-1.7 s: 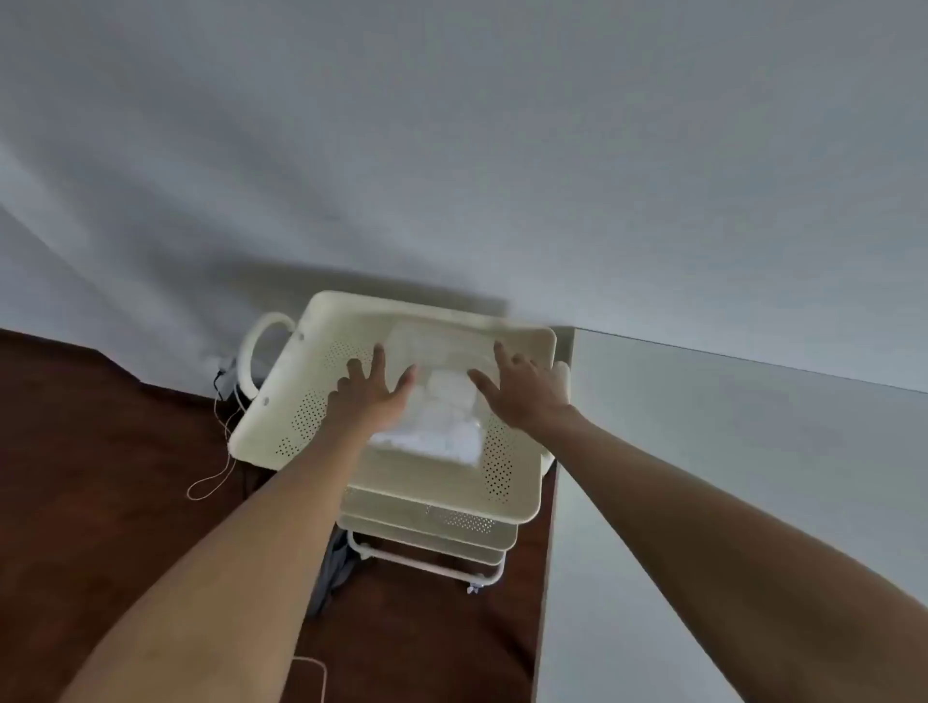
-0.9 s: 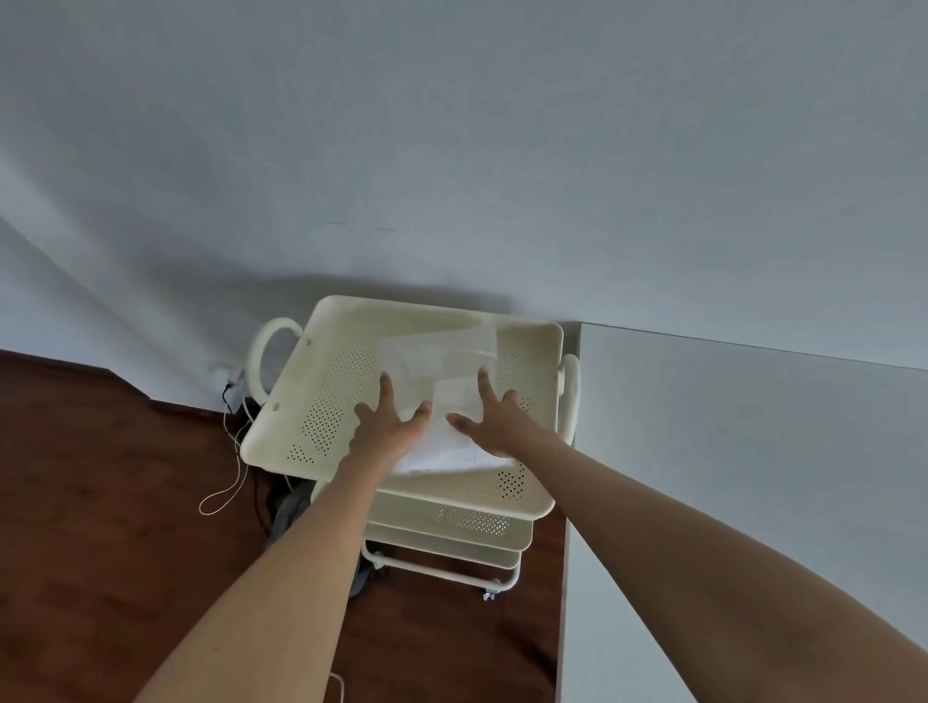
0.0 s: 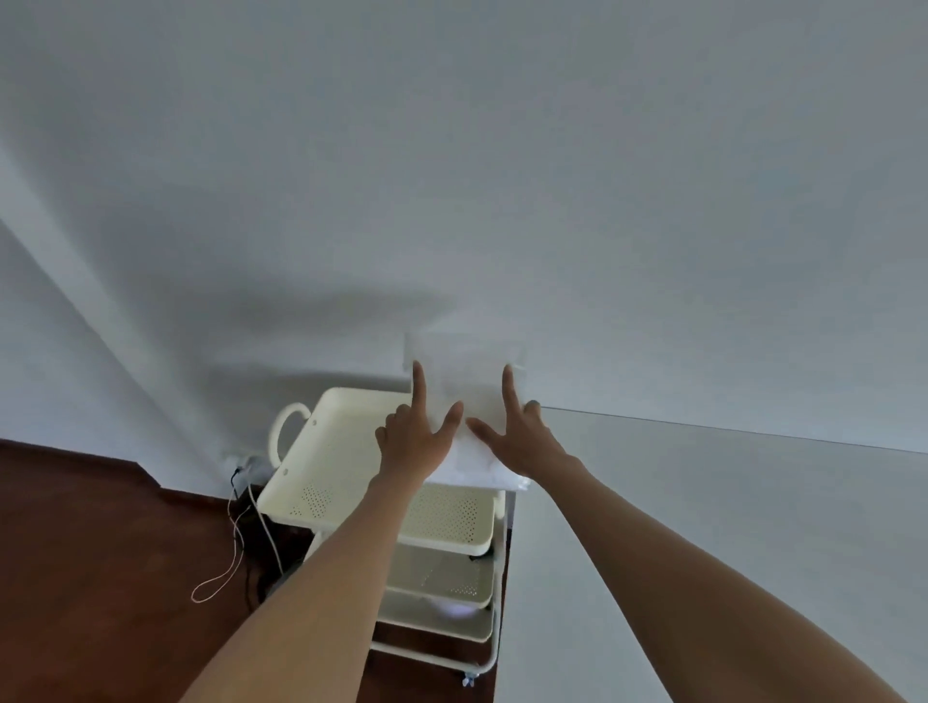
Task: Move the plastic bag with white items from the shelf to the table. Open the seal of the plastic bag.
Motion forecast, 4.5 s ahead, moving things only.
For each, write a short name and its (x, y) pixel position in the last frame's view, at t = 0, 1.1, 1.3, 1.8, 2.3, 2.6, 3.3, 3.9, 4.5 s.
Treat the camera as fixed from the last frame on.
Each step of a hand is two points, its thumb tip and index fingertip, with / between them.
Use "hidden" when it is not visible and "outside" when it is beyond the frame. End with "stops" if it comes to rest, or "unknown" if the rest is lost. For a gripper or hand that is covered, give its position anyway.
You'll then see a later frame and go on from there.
clear plastic zip bag with white items: (465, 413) (724, 550) (744, 572) (759, 603) (753, 609) (758, 631) (764, 660) (758, 662) (755, 676)
left hand: (457, 402)/(414, 362) (702, 506)/(658, 450) (725, 534)/(679, 476) (731, 568)/(696, 524) (716, 572)/(679, 520) (729, 560)/(721, 521) (765, 597)/(749, 578) (752, 624)/(748, 574) (772, 632)/(763, 587)
right hand: (469, 419)/(508, 366) (722, 524)/(784, 474) (742, 545)/(805, 502) (775, 549)/(818, 516) (765, 543)/(769, 529) (772, 574)/(788, 542) (793, 655)/(796, 609) (793, 659)/(791, 601) (776, 649)/(766, 613)

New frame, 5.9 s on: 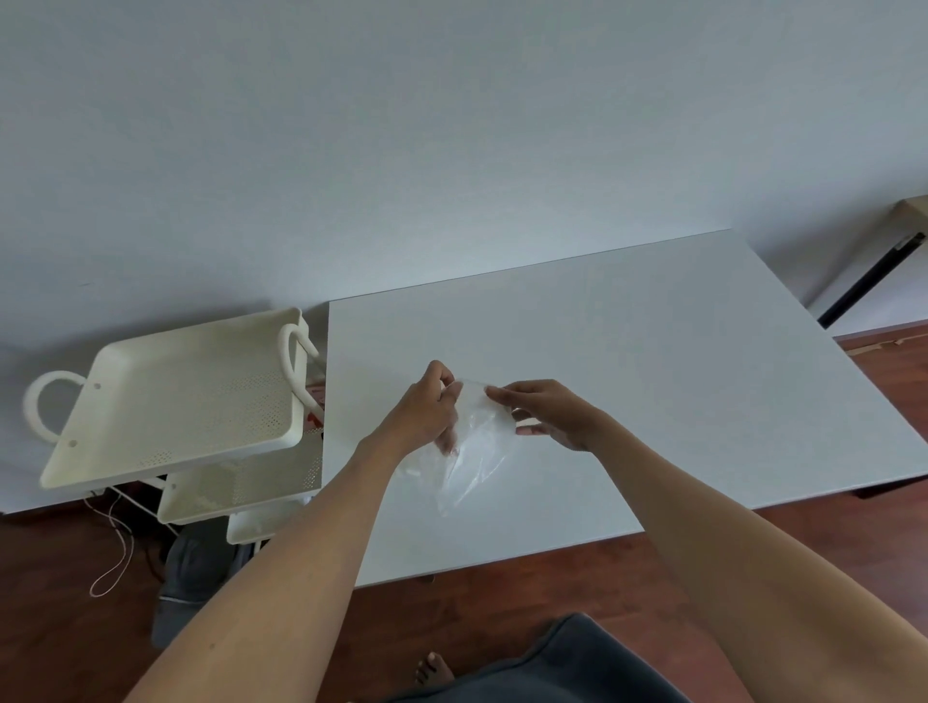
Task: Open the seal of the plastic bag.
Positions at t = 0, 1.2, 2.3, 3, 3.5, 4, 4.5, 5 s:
clear plastic zip bag with white items: (467, 445) (464, 440) (467, 448) (471, 441) (465, 440) (461, 436) (455, 437) (452, 433)
left hand: (456, 383)/(450, 393) (446, 371)/(454, 357) (443, 382)/(436, 372) (428, 378)/(432, 373) (425, 381)/(420, 384) (422, 379)/(418, 383) (427, 381)/(430, 385) (434, 379)/(436, 384)
right hand: (489, 393)/(487, 406) (459, 377)/(469, 373) (456, 367)/(463, 369) (450, 380)/(456, 380) (457, 384)/(458, 385) (461, 390)/(456, 389) (462, 384)/(465, 391) (452, 374)/(459, 385)

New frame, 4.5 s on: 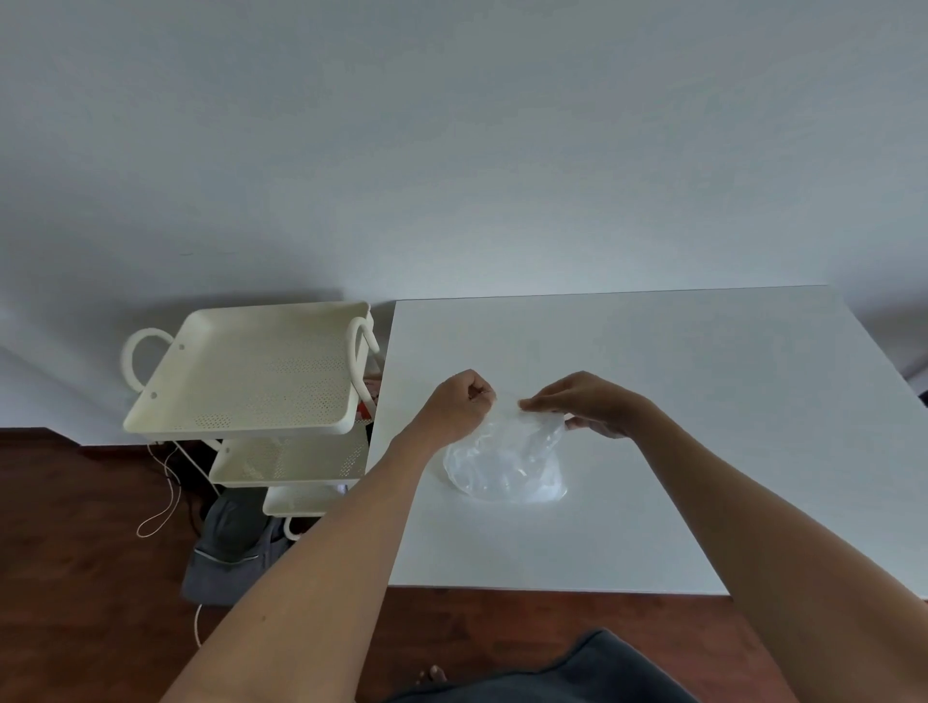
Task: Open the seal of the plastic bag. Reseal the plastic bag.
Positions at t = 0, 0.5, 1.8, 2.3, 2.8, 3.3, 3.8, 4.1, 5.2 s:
clear plastic zip bag with white items: (506, 457) (504, 451) (523, 464) (531, 465) (524, 463) (526, 454) (528, 438) (528, 437) (547, 430)
left hand: (487, 396)/(489, 399) (495, 395)/(495, 399) (505, 388)/(503, 387) (507, 388)/(503, 391) (505, 386)/(504, 383) (492, 384)/(484, 384) (479, 372)/(474, 371) (478, 377)/(487, 365) (480, 374)/(475, 374)
right hand: (522, 405)/(523, 412) (514, 393)/(518, 405) (523, 393)/(526, 392) (519, 391)/(531, 391) (523, 385)/(531, 382) (544, 377)/(549, 374) (578, 407)/(578, 377) (585, 437)/(587, 409) (629, 381)/(636, 368)

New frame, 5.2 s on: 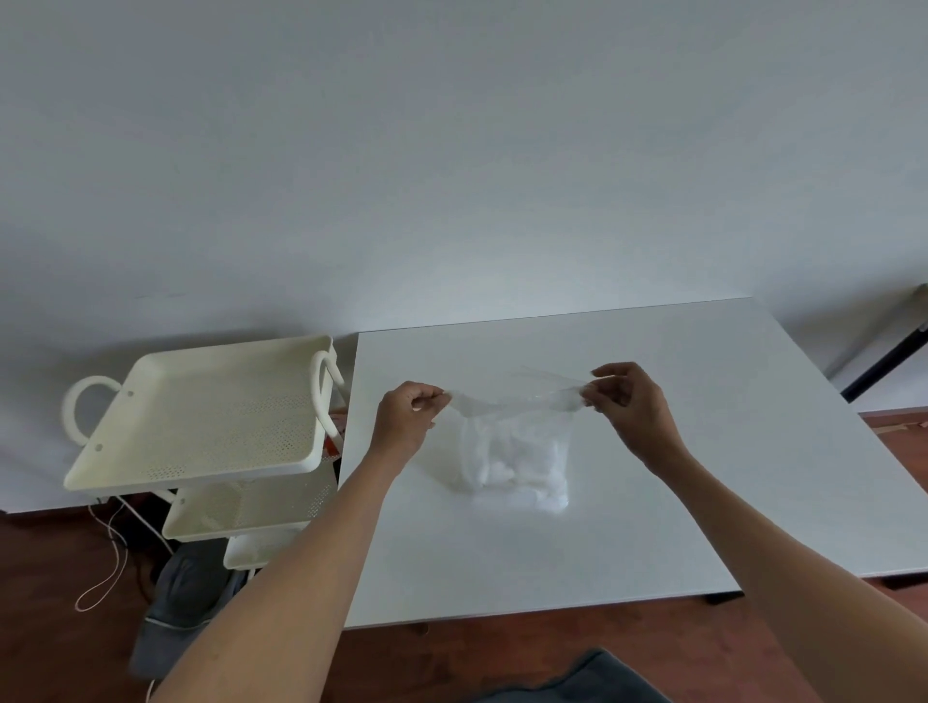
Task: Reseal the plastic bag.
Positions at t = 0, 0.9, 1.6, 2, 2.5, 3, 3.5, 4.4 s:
clear plastic zip bag with white items: (515, 448) (504, 406) (493, 454) stops
left hand: (448, 398)/(443, 398) (412, 357)/(410, 359) (419, 410)/(417, 417) (411, 390)/(408, 397) (419, 400)/(417, 398) (422, 392)/(422, 393) (427, 392)/(427, 398) (440, 396)/(436, 400)
right hand: (587, 395)/(592, 382) (576, 339)/(591, 333) (575, 389)/(581, 384) (560, 377)/(554, 381) (558, 380)/(558, 383) (548, 373)/(543, 381) (546, 373)/(542, 377) (532, 379)/(537, 396)

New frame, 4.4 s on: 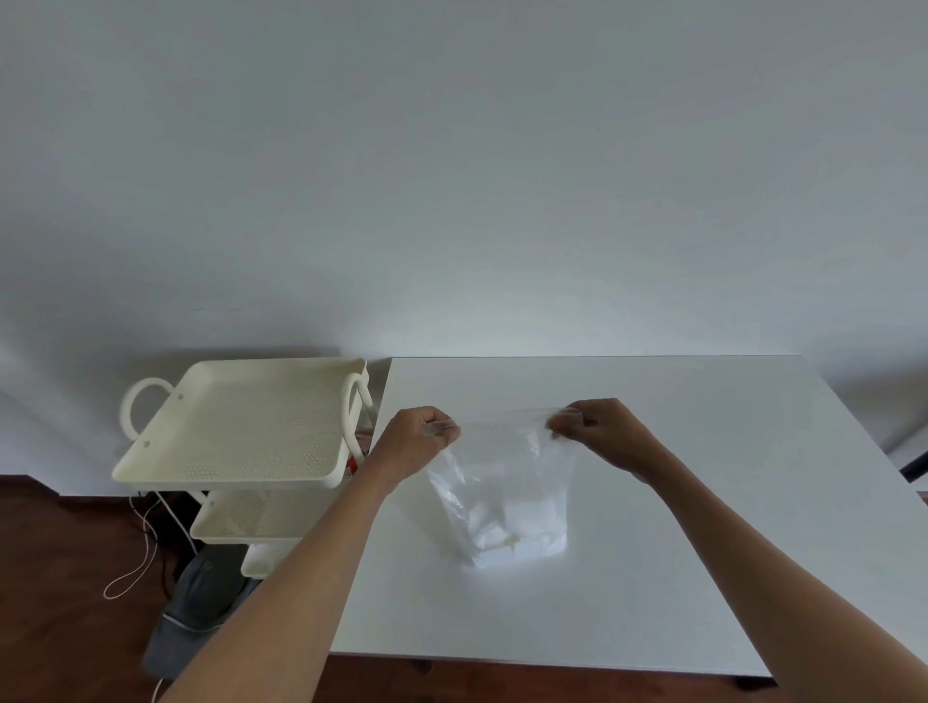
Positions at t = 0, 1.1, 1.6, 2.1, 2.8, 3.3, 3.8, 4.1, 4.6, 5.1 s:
left hand: (459, 429)/(455, 432) (469, 420)/(463, 426) (477, 420)/(472, 422) (488, 420)/(483, 426) (481, 421)/(480, 428) (481, 425)/(480, 431) (477, 429)/(475, 432) (483, 430)/(481, 439) (477, 431)/(471, 435) (463, 429)/(454, 436)
right hand: (552, 421)/(556, 439) (526, 423)/(532, 424) (514, 420)/(523, 425) (516, 419)/(520, 425) (506, 420)/(509, 429) (508, 425)/(508, 430) (515, 423)/(518, 428) (520, 423)/(523, 430) (533, 425)/(536, 431) (557, 428)/(557, 433)

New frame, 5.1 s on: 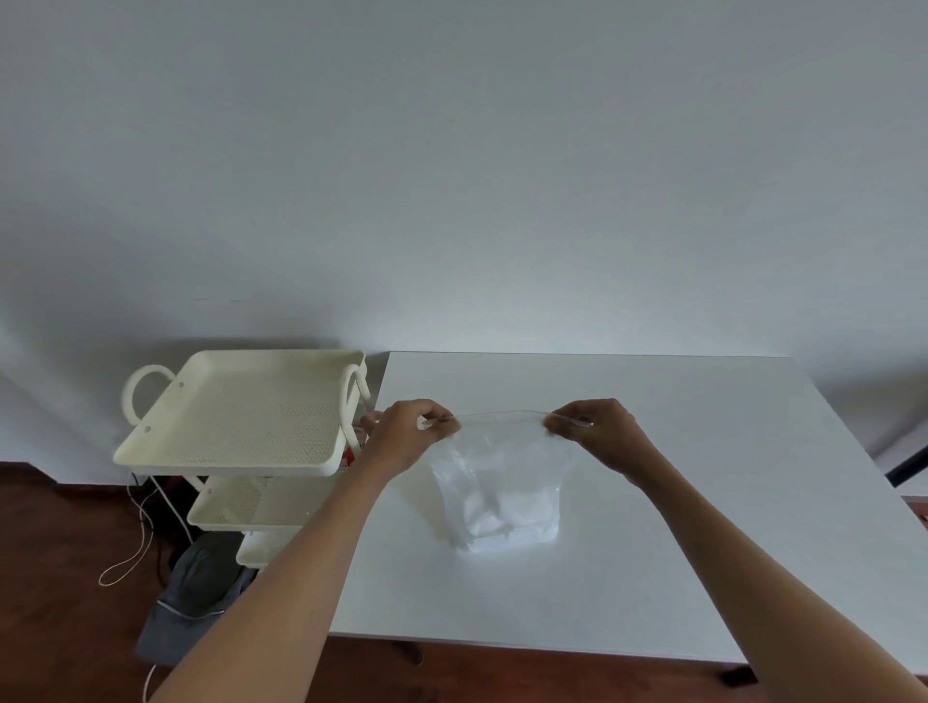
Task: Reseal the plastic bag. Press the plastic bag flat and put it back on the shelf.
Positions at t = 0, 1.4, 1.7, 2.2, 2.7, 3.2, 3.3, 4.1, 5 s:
clear plastic zip bag with white items: (500, 483) (512, 472) (515, 465) (514, 456) (514, 446) (513, 495) (514, 511) (506, 522) (502, 522)
left hand: (456, 416)/(448, 422) (435, 411)/(434, 411) (438, 402)/(437, 403) (472, 405)/(435, 363) (492, 417)/(449, 376) (506, 462)/(469, 428) (506, 474)/(471, 444) (495, 484)/(489, 454) (487, 482)/(479, 456)
right hand: (547, 417)/(547, 422) (583, 417)/(579, 417) (581, 402)/(578, 410) (558, 408)/(590, 354) (522, 428)/(548, 373) (513, 472)/(529, 431) (514, 487)/(530, 448) (504, 480)/(506, 455) (499, 481)/(505, 452)

